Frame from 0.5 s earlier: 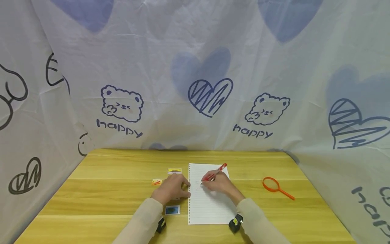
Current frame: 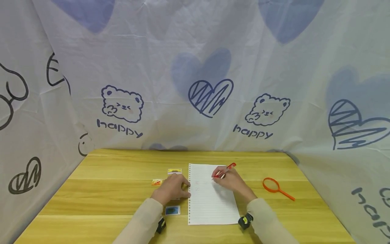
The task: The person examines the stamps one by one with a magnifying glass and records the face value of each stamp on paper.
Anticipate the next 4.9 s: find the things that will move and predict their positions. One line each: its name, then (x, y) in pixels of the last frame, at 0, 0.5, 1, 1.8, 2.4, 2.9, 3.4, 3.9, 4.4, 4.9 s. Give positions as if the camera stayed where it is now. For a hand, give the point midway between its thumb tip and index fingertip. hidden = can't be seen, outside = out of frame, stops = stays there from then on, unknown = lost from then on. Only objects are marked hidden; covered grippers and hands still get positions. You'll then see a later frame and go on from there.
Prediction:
red pen: (224, 171) (232, 178) (240, 183) (249, 193) (251, 194) (252, 195) (251, 197) stops
right hand: (212, 176) (223, 175) (233, 176) (244, 180) (246, 181) (245, 181) (244, 182) (243, 183) (242, 180) (249, 177)

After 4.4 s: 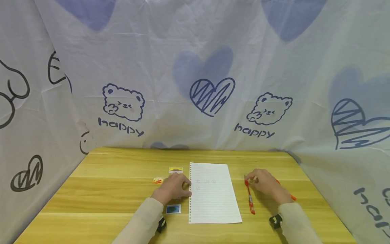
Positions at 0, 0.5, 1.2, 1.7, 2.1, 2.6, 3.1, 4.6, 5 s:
orange magnifying glass: (278, 182) (278, 182) (278, 182) (278, 182) (278, 182) (278, 182) (279, 187) (267, 179) (246, 170)
left hand: (190, 186) (188, 181) (177, 174) (172, 171) (170, 168) stops
right hand: (243, 179) (251, 177) (259, 178) (266, 180) (269, 181) (274, 184) (277, 185) (265, 180) (246, 171)

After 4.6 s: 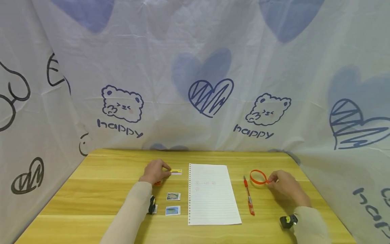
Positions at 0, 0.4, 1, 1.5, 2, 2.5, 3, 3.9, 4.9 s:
orange magnifying glass: (264, 180) (244, 171) (218, 167) (205, 166) (196, 166) (188, 167) (187, 168) stops
right hand: (264, 180) (245, 171) (221, 166) (208, 166) (199, 165) (193, 165) (192, 165) stops

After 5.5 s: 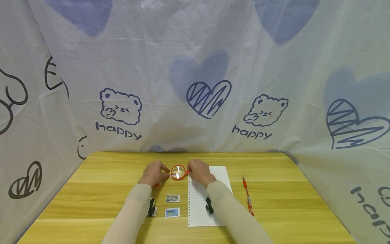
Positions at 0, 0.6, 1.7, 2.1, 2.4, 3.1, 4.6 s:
orange magnifying glass: (184, 172) (186, 170) (221, 175) (239, 176) (247, 176) (260, 179) (273, 186)
right hand: (189, 169) (191, 168) (227, 173) (241, 176) (250, 178) (264, 180) (274, 187)

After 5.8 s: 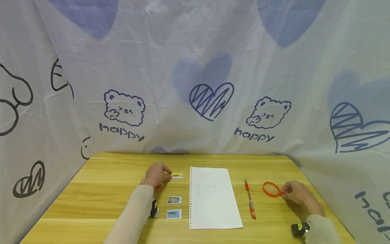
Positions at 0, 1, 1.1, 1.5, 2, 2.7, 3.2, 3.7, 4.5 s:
red pen: (250, 199) (250, 199) (250, 199) (250, 199) (250, 199) (250, 200) (249, 200) (248, 201) (245, 183)
orange magnifying glass: (277, 192) (285, 195) stops
left hand: (172, 173) (174, 170) (176, 170) (185, 177) (190, 188) (191, 192) stops
right hand: (277, 191) (272, 183) (269, 182) (256, 182) (248, 184) (244, 186) (243, 187) (243, 187) (241, 177)

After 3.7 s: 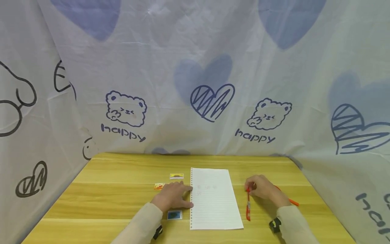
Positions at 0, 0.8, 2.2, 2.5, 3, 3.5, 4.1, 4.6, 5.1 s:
red pen: (249, 202) (245, 184) (235, 170) (232, 170) (224, 175) (220, 179) stops
right hand: (244, 188) (242, 178) (223, 175) (218, 176) (211, 180) (206, 183) (208, 184) stops

